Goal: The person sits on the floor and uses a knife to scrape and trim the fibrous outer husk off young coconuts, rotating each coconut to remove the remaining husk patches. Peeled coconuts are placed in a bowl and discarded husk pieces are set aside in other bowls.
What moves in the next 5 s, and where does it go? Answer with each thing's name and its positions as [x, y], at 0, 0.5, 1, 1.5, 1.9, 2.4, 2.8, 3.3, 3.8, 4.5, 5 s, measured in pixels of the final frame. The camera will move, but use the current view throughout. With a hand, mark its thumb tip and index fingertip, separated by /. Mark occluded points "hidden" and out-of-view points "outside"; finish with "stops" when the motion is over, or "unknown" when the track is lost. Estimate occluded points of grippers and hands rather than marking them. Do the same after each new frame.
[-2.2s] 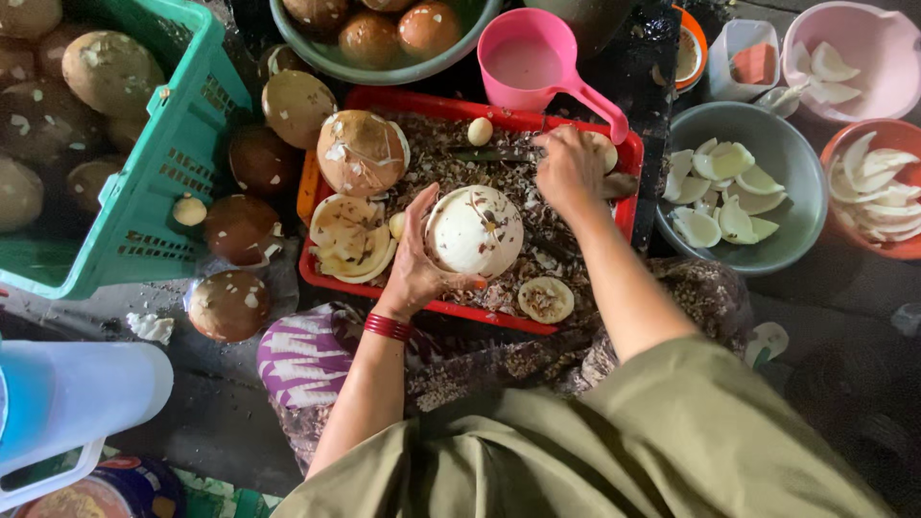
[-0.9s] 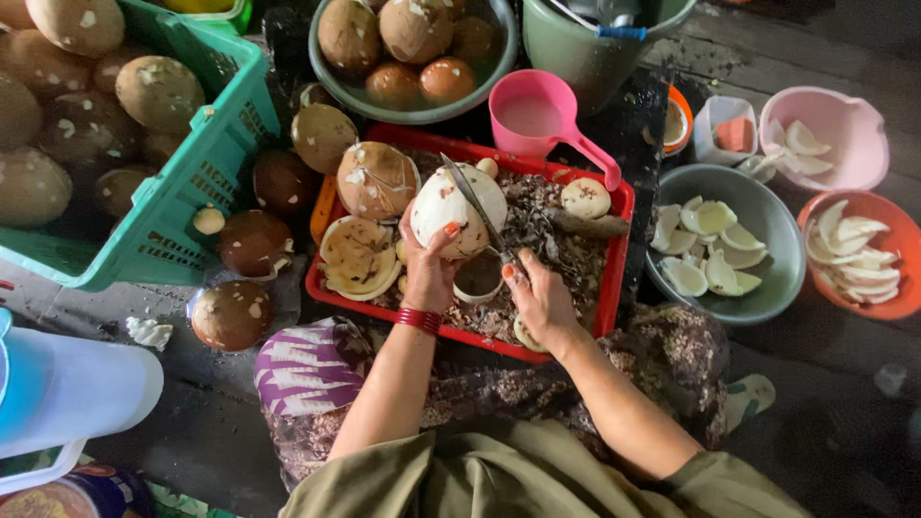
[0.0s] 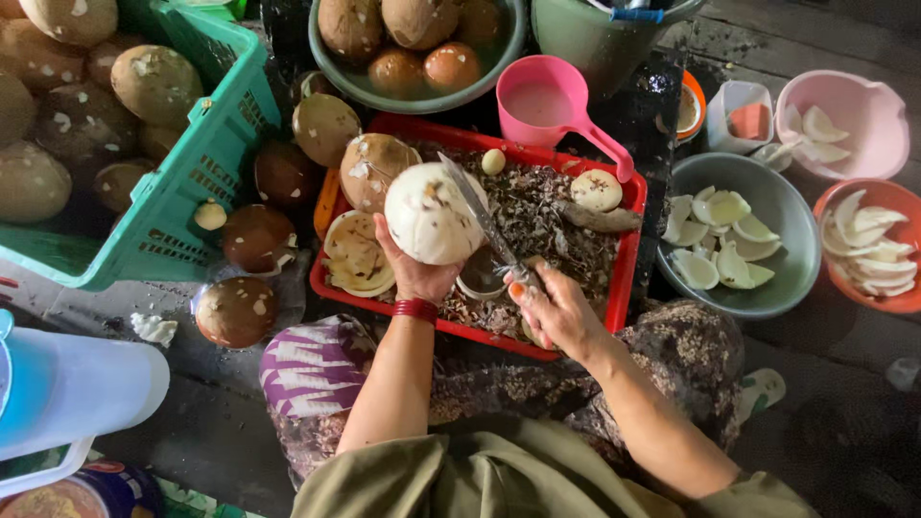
peeled white coconut: [435, 213] [447, 218] [433, 215] [483, 225] [471, 215] [460, 211] [470, 212] [476, 214] [484, 218] [498, 252] [503, 231]
large knife: [484, 220] [516, 233] [709, 257] [492, 230] [495, 218] [477, 209] [508, 190] [487, 211] hidden hidden hidden
left hand: [375, 218]/[426, 190] [386, 207]/[438, 186] [375, 219]/[418, 195] [436, 214]/[464, 198] [422, 206]/[451, 192] [410, 207]/[435, 189] [418, 203]/[449, 181] [439, 210]/[454, 170] [442, 196]/[463, 182] [482, 268]/[483, 208] [464, 225]/[438, 205]
right hand: [515, 284]/[509, 281] [569, 268]/[543, 224] [684, 343]/[746, 282] [531, 291]/[524, 264] [527, 262]/[522, 263] [515, 253]/[526, 238] [539, 250]/[531, 252] [523, 248]/[539, 234] [525, 259]/[534, 168] [550, 259]/[509, 203] [535, 201]/[545, 191]

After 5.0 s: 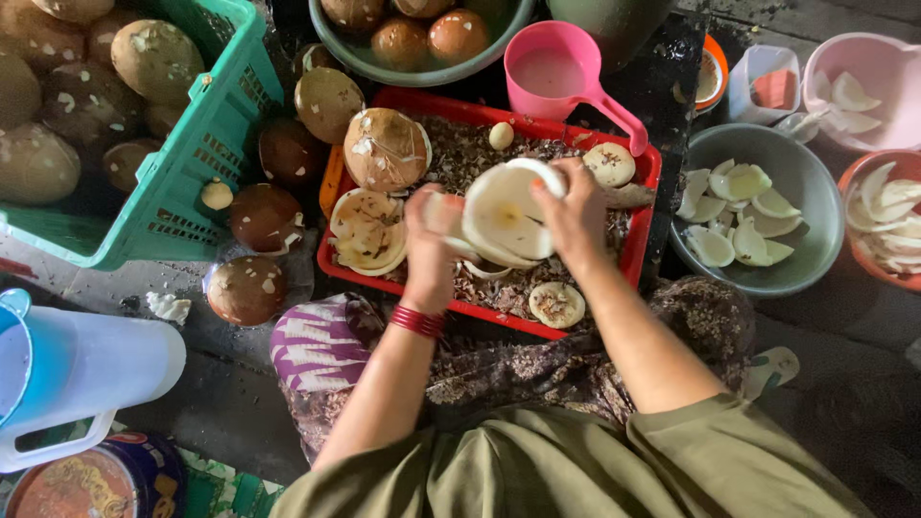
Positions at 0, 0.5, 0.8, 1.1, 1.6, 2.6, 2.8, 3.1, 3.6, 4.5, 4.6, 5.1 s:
peeled white coconut: [501, 216] [477, 214] [459, 192] [457, 178] [451, 146] [485, 138] [558, 44] [533, 71] [514, 64] [709, 183] stops
white coconut half: hidden [551, 169] [581, 154] [530, 173] [534, 115] [542, 79] [628, 68] [675, 135] [715, 143] [759, 189] stops
left hand: [459, 210]/[433, 188] [445, 234]/[463, 174] [434, 217]/[433, 163] [463, 215]/[426, 166] [422, 159]/[437, 113] [484, 93]/[468, 40] [542, 10]/outside [558, 41]/[553, 15] [550, 38]/outside [361, 141]/[348, 122] [324, 161]/[307, 143] [426, 168]/[368, 105]
right hand: [536, 184]/[547, 173] [564, 180]/[546, 152] [590, 168]/[594, 135] [556, 178]/[541, 161] [561, 102]/[549, 69] [563, 19]/outside [649, 29]/outside [702, 83]/[720, 57] [758, 106]/[783, 83] [575, 194]/[570, 183] [541, 224]/[532, 210] [535, 206]/[532, 200]

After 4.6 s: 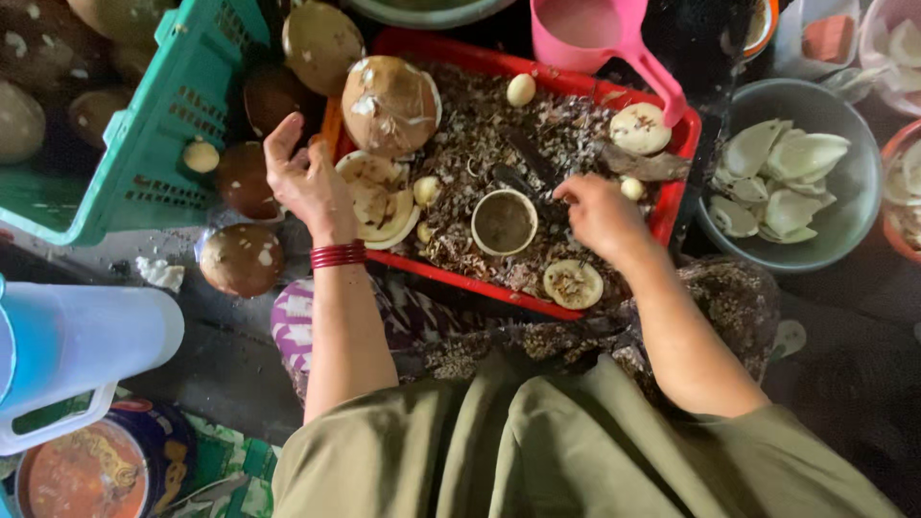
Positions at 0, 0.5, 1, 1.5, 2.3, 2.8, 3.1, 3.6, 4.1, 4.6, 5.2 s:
large knife: [535, 161] [535, 161] [535, 161] [535, 161] [535, 161] [535, 161] [535, 161] [535, 161] [535, 161] [547, 170] [566, 152]
light brown coconut: [389, 105] [409, 103] [476, 86] stops
dark brown coconut: [278, 98] [278, 98] [286, 93] [283, 100] [464, 147] [508, 217] [511, 214] [498, 210] [512, 220] [505, 217] [505, 215]
dark metal peeler: [514, 180] [514, 180] [514, 180] [537, 150] [553, 103] [550, 155] [591, 192] [554, 204] [564, 204] [567, 257] [567, 257]
left hand: [319, 131]/[298, 109] [439, 139]/[370, 63] [309, 100]/[263, 29] [316, 117]/[265, 44] [407, 147]/[479, 146] [536, 251]/[502, 182] [539, 275]/[487, 171] [530, 266]/[477, 182] [536, 274]/[499, 186] [524, 267]/[490, 189] [533, 275]/[467, 182]
right hand: [569, 207]/[559, 190] [562, 185]/[559, 177] [598, 171]/[592, 165] [562, 178]/[564, 161] [573, 174]/[568, 126] [562, 193]/[555, 192] [587, 201]/[584, 185] [549, 214]/[545, 191] [567, 207]/[551, 195] [598, 216]/[589, 194] [575, 212]/[600, 160]

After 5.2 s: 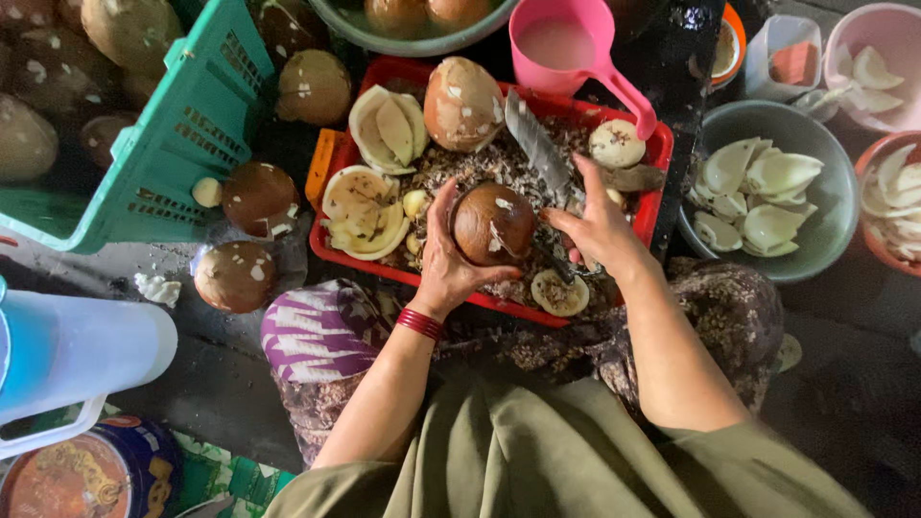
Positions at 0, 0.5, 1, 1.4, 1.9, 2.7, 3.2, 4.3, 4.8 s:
large knife: [547, 161] [546, 157] [538, 138] [514, 213] [523, 217] [515, 218] [477, 169] [438, 131] [387, 150]
dark brown coconut: [492, 224] [487, 198] [465, 188] [388, 141] [413, 152] [412, 154] [407, 159] outside outside
left hand: [516, 272]/[449, 183] [513, 245]/[453, 167] [495, 218]/[435, 150] [321, 166]/[383, 120] [358, 151]/[396, 130] [373, 151]/[389, 133] [368, 153]/[379, 142] outside unknown
right hand: [556, 214]/[578, 166] [573, 200]/[589, 144] [575, 194]/[557, 186] [547, 237]/[528, 222] [539, 232]/[523, 218] [554, 234]/[538, 226] [532, 208]/[530, 182] [489, 174]/[479, 165] [434, 179]/[428, 171]

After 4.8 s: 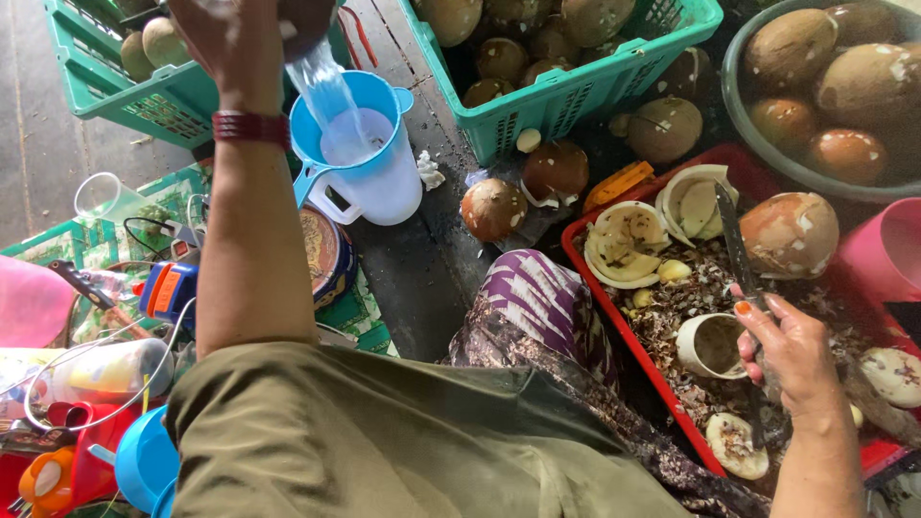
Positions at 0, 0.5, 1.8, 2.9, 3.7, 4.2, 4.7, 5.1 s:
large knife: [738, 262] [734, 269] [891, 369] stops
dark brown coconut: [296, 40] [276, 0] [766, 363] [783, 385] [781, 378] [765, 384] [789, 393] [797, 388]
dark metal peeler: [755, 414] [755, 414] [755, 414] [839, 391] [819, 377] [768, 362] [836, 350] [819, 348]
right hand: [741, 310]/[733, 296] [736, 313]/[727, 301] [840, 438]/[832, 416] [804, 404]/[804, 386] [803, 391]/[802, 377] [788, 392]/[793, 378] [810, 378]/[796, 369] [809, 370]/[790, 356]

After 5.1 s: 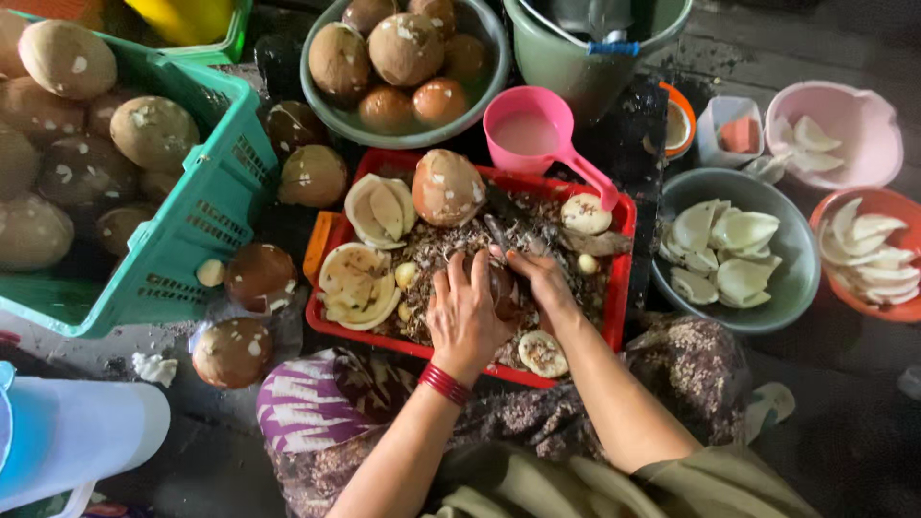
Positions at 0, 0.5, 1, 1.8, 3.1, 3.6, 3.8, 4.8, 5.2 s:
dark metal peeler: [497, 235] [499, 254] [519, 231] [738, 34] [474, 261] [490, 233] [467, 264] [491, 241] [469, 274]
right hand: [508, 253]/[497, 251] [502, 260]/[496, 258] [531, 249]/[517, 247] [733, 55]/outside [504, 274]/[504, 266] [498, 259]/[488, 249] [507, 269]/[507, 268] [502, 265]/[495, 259] [500, 275]/[497, 265]

